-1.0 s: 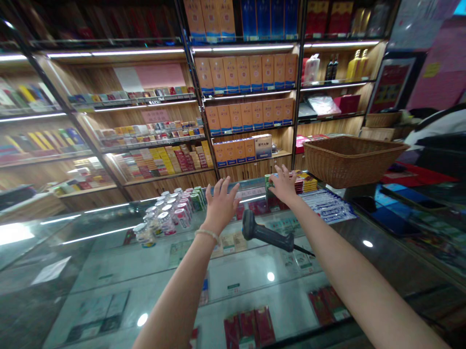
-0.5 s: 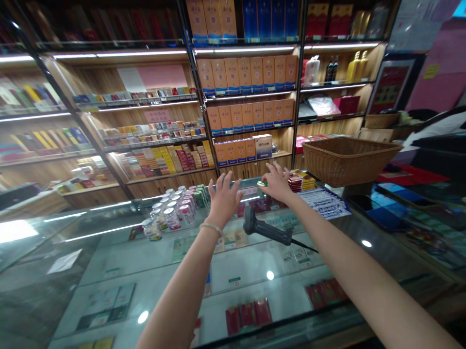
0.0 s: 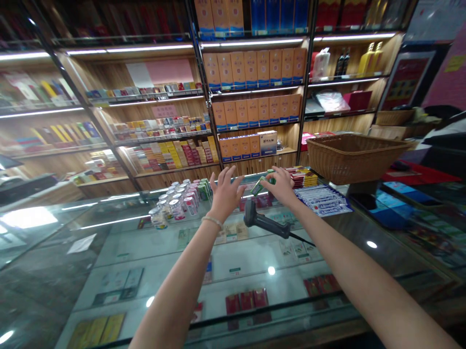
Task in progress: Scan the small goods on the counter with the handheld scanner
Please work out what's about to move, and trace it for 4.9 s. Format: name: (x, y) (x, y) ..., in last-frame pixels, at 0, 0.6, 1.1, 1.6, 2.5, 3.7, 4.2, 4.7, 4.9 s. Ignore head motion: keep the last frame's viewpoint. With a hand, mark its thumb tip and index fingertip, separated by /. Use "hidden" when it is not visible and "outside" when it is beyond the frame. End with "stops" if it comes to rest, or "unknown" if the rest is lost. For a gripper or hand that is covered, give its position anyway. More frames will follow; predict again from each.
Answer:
black handheld barcode scanner: (264, 222) (264, 222) (264, 222) (264, 222) (264, 222) (264, 222) (260, 215) (250, 227) (250, 227)
green chewing gum pack: (258, 183) (247, 192) (243, 197) (240, 192) (240, 197) (235, 197) stops
left hand: (244, 186)/(244, 178) (241, 209)/(235, 195) (234, 204)/(233, 199) (230, 201)/(230, 196) (231, 201)/(229, 193) (225, 204)/(224, 199) stops
right hand: (261, 182)/(265, 182) (252, 184)/(256, 186) unknown

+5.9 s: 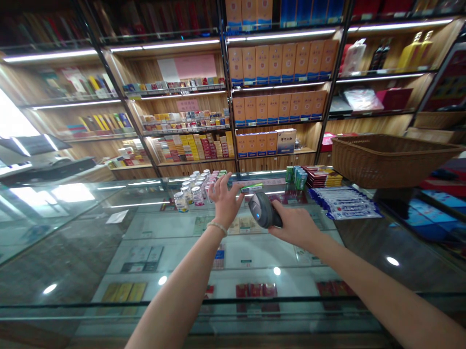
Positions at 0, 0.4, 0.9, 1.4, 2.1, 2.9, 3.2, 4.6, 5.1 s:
black handheld barcode scanner: (270, 214) (277, 211) (278, 212) (277, 213) (278, 213) (280, 219) stops
right hand: (270, 224)/(271, 211) (277, 218)/(276, 205) (278, 219)/(278, 209) (277, 222)/(277, 210) (277, 222)/(275, 208) (271, 192)/(269, 170) (263, 186)/(261, 179) (266, 181)/(264, 176) (260, 177)/(263, 175)

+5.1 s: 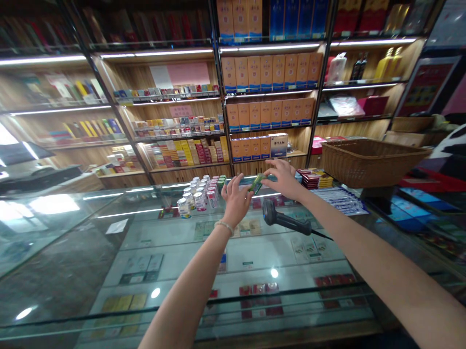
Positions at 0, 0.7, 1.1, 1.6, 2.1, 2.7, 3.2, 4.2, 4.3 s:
green chewing gum pack: (256, 184) (231, 198) (226, 199) (224, 199) (225, 199) (223, 195) (221, 189) stops
left hand: (250, 193)/(252, 191) (228, 208)/(226, 206) (221, 208)/(222, 200) (219, 208)/(220, 200) (219, 210)/(215, 190) (220, 211)/(213, 191) stops
right hand: (261, 181)/(263, 179) (232, 195)/(235, 194) (227, 195)/(230, 195) (227, 198)/(230, 192) (231, 206)/(228, 192) (229, 201)/(226, 188) (227, 199)/(224, 186) (224, 195)/(225, 182) (223, 194)/(225, 180)

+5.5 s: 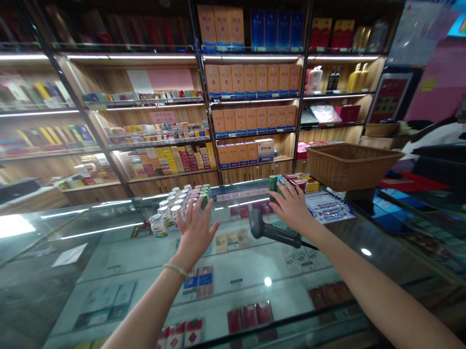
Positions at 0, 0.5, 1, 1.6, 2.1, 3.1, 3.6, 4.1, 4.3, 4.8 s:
green chewing gum pack: (273, 183) (273, 183) (273, 183) (273, 183) (273, 183) (271, 183) (265, 178) (252, 180) (250, 186) (249, 194)
left hand: (215, 220)/(211, 201) (217, 221)/(214, 204) (218, 221)/(217, 204) (224, 218)/(224, 204) (256, 183)/(256, 172) (268, 181)/(267, 177) (261, 175)/(261, 173) (248, 176)/(248, 174) (245, 182)/(245, 179) (240, 201)/(239, 191)
right hand: (271, 202)/(270, 193) (274, 202)/(272, 195) (272, 199)/(272, 191) (274, 185)/(275, 174) (275, 178)/(274, 170) (271, 177)/(270, 175) (263, 170)/(264, 171) (253, 170)/(253, 171) (250, 176)/(250, 176) (252, 182)/(254, 185)

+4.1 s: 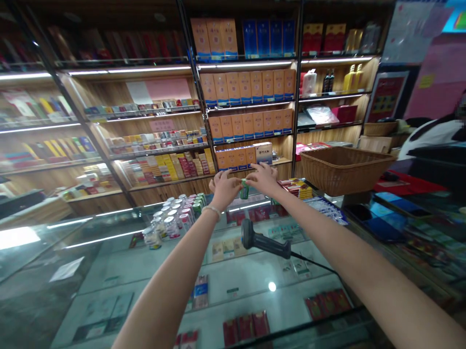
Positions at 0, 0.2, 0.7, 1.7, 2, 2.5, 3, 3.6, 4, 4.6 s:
black handheld barcode scanner: (263, 242) (263, 242) (263, 242) (263, 242) (263, 242) (263, 242) (263, 242) (263, 242) (261, 238) (251, 240)
green chewing gum pack: (245, 190) (242, 197) (240, 206) (237, 217) (235, 218) (236, 221) (236, 218) (233, 216) (229, 217) (226, 217)
left hand: (240, 187)/(241, 184) (237, 193)/(237, 189) (231, 212)/(231, 203) (233, 228)/(229, 222) (228, 228)/(225, 222) (229, 227)/(228, 221) (228, 227)/(225, 222) (222, 225)/(221, 220) (219, 224)/(218, 220) (217, 224)/(215, 220)
right hand: (245, 181)/(245, 181) (241, 187)/(242, 187) (243, 194)/(245, 196) (246, 207)/(246, 209) (248, 212)/(245, 203) (246, 218)/(245, 213) (246, 219)/(244, 214) (249, 254)/(258, 218) (257, 250)/(260, 233) (253, 256)/(247, 238)

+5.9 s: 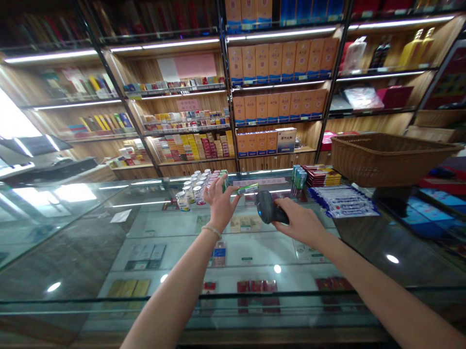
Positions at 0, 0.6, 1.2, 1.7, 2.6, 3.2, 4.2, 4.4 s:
black handheld barcode scanner: (275, 211) (276, 214) (277, 215) (280, 219) (280, 219) (280, 219) hidden hidden
green chewing gum pack: (248, 188) (248, 188) (248, 187) (251, 186) (243, 183) (229, 193) (222, 197) (223, 197)
left hand: (239, 193)/(238, 190) (239, 192)/(238, 190) (239, 192)/(238, 190) (241, 193)/(241, 189) (242, 194)/(236, 186) (226, 198)/(222, 196) (217, 196)/(217, 191) (218, 196)/(218, 192)
right hand: (276, 220)/(273, 206) (277, 222)/(275, 209) (271, 224)/(274, 209) (263, 179)/(263, 190) (246, 177)/(247, 174) (231, 188)/(231, 186) (229, 201)/(225, 186) (230, 202)/(225, 189)

